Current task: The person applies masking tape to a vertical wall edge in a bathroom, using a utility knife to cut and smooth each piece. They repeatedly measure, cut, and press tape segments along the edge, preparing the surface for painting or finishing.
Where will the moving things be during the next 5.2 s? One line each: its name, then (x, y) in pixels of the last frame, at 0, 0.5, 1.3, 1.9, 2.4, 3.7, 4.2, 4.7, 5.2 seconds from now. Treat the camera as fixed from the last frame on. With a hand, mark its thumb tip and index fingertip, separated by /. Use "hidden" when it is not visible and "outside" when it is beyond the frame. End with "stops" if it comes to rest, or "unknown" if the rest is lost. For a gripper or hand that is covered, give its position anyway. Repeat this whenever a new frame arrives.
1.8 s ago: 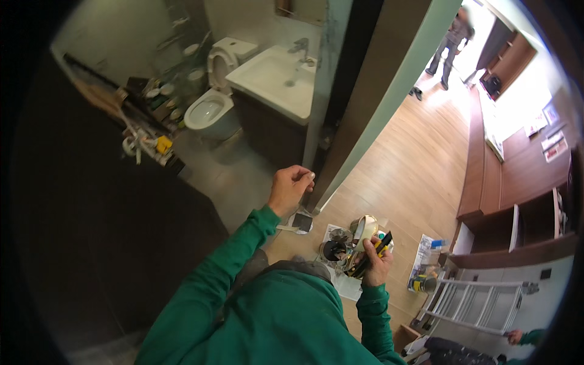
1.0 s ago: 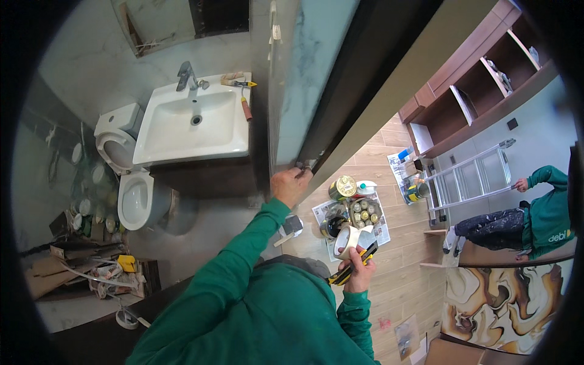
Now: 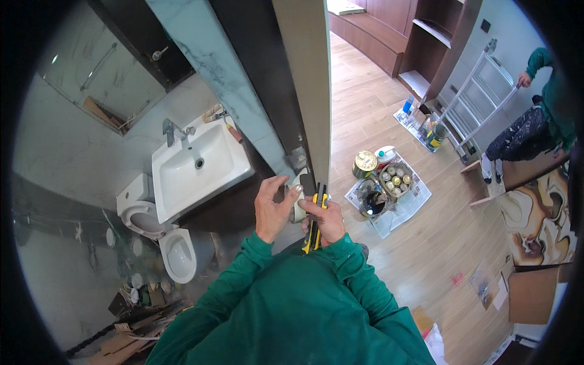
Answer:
roll of cream masking tape: (298, 198) (295, 193) hidden hidden hidden (283, 184) stops
yellow and black utility knife: (315, 219) (312, 214) (292, 202) (292, 202) (293, 203) (305, 180) (296, 177) (301, 183) (311, 209)
left hand: (296, 187)/(286, 177) (295, 164)/(297, 167) (294, 153)/(284, 159) (294, 151)/(284, 159) (296, 150)/(283, 158) (286, 161)/(278, 160) (282, 158)/(272, 158) stops
right hand: (302, 200)/(303, 200) (300, 195)/(301, 192) (292, 183)/(285, 180) (291, 185)/(284, 182) (292, 184)/(284, 181) (292, 179)/(296, 160) (289, 177)/(293, 151) (295, 182)/(298, 157) (302, 198)/(301, 196)

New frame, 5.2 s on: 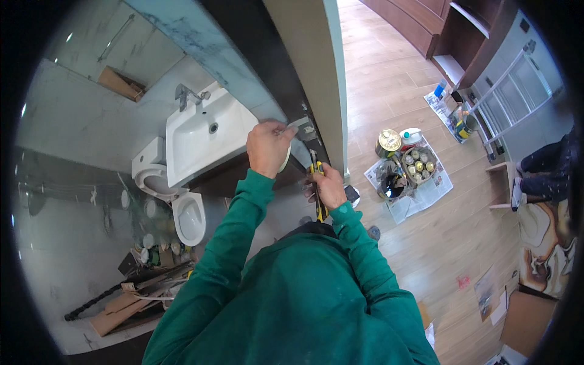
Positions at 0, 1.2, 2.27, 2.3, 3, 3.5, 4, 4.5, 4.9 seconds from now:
roll of cream masking tape: (284, 155) hidden hidden hidden hidden hidden hidden (283, 147) (233, 213)
yellow and black utility knife: (318, 185) (313, 150) (312, 154) (312, 155) (310, 150) (309, 151) (313, 160) (309, 162) (301, 168)
left hand: (294, 129)/(281, 126) (297, 125)/(287, 130) (296, 131)/(287, 134) (296, 131)/(287, 134) (293, 127)/(285, 130) (294, 128)/(287, 131) (294, 127)/(285, 129) (287, 132)/(282, 132) (234, 194)/(234, 195)
right hand: (309, 172)/(309, 170) (307, 162)/(315, 139) (304, 165)/(314, 142) (304, 166)/(313, 142) (302, 161)/(311, 136) (303, 159)/(312, 134) (306, 169)/(315, 146) (301, 170)/(311, 121) (295, 174)/(308, 132)

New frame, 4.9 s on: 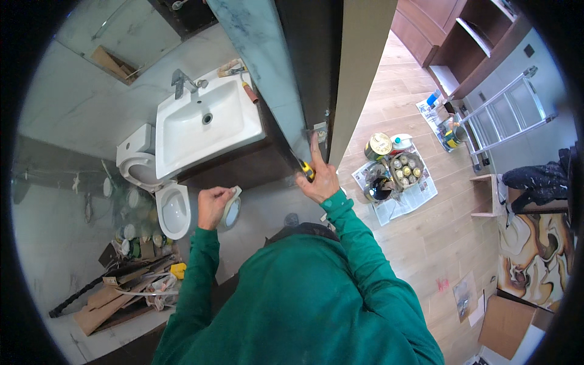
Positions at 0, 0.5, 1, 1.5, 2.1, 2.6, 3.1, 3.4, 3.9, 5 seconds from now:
roll of cream masking tape: (230, 212) (269, 199) (280, 212) (296, 222) (348, 217) (370, 192) (366, 190) (358, 184) (352, 185) (307, 173)
yellow and black utility knife: (307, 170) (327, 212) (289, 222) (307, 233) (350, 237) (370, 211) (367, 205) (362, 199) (362, 198) (321, 183)
left hand: (232, 191)/(231, 192) (268, 197)/(273, 186) (270, 212)/(283, 199) (261, 229)/(272, 226) (282, 216)/(282, 213) (296, 190)/(294, 183) (309, 166)/(307, 168) (306, 163)/(306, 164) (304, 159)/(304, 160) (306, 164)/(306, 151)
right hand: (300, 176)/(316, 134) (316, 212)/(313, 208) (275, 220)/(284, 218) (293, 233)/(297, 232) (348, 219)/(348, 221) (372, 198)/(374, 198) (370, 196)/(370, 194) (362, 190)/(363, 187) (361, 192)/(360, 188) (310, 181)/(308, 172)

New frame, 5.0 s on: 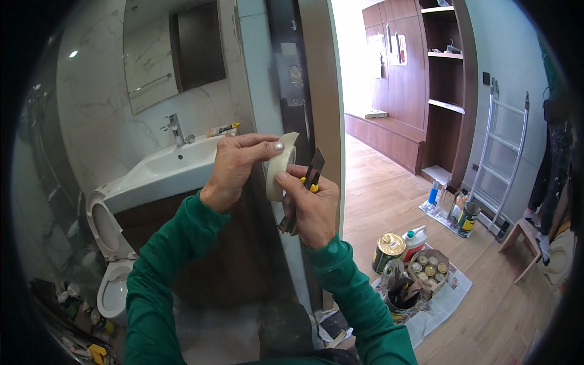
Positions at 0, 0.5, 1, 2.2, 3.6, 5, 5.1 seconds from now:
roll of cream masking tape: (279, 172) (263, 155) (243, 135) (306, 232) (283, 212) (236, 143) (241, 143)
yellow and black utility knife: (304, 192) (275, 187) (260, 163) (331, 256) (309, 235) (267, 176) (263, 169)
left hand: (275, 145)/(279, 140) (270, 107)/(272, 108) (290, 69)/(280, 71) (282, 72)/(276, 66) (289, 174)/(290, 172) (295, 98)/(276, 108) (294, 98)/(274, 109)
right hand: (280, 173)/(279, 169) (247, 174)/(249, 175) (255, 127)/(242, 135) (313, 244)/(302, 244) (286, 225)/(283, 226) unknown

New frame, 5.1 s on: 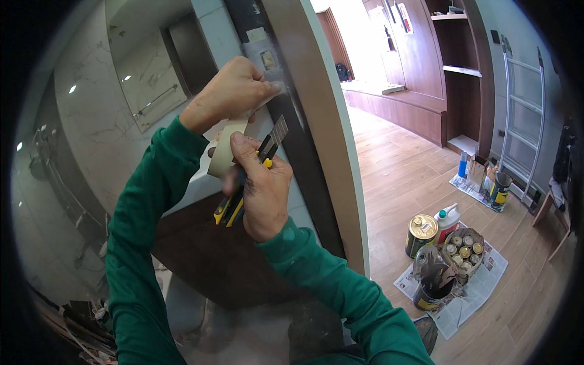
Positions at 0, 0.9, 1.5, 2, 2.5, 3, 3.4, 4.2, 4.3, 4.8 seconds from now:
left hand: (280, 87)/(261, 103) (275, 83)/(259, 103) (275, 86)/(258, 104) (274, 86)/(255, 104) (276, 84)/(258, 102) (278, 84)/(256, 102) (275, 88)/(260, 98) (274, 86)/(254, 104) (275, 87)/(255, 103) (273, 84)/(243, 86)

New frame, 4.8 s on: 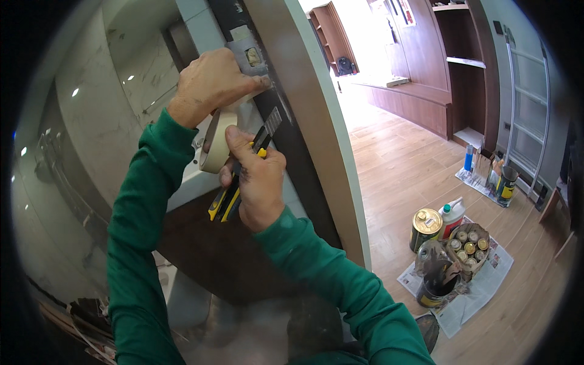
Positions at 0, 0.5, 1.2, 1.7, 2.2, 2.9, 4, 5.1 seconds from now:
roll of cream masking tape: (217, 141) (217, 144) (232, 142) (221, 127) (216, 125) (216, 119) (206, 126) (202, 121)
yellow and black utility knife: (245, 167) (242, 169) (254, 168) (323, 265) (302, 105) (315, 160) (299, 136) (301, 141)
left hand: (261, 79)/(233, 83) (256, 91)/(243, 94) (245, 92)/(221, 83) (237, 143)/(231, 143) (238, 121)/(226, 125) (243, 118)/(240, 82) (242, 123)/(252, 92) (240, 116)/(249, 84)
right hand: (232, 126)/(222, 138) (232, 127)/(222, 136) (256, 118)/(242, 126) (295, 246)/(308, 258) (284, 104)/(301, 107) (304, 132)/(303, 139) (277, 112)/(287, 110) (280, 118)/(290, 120)

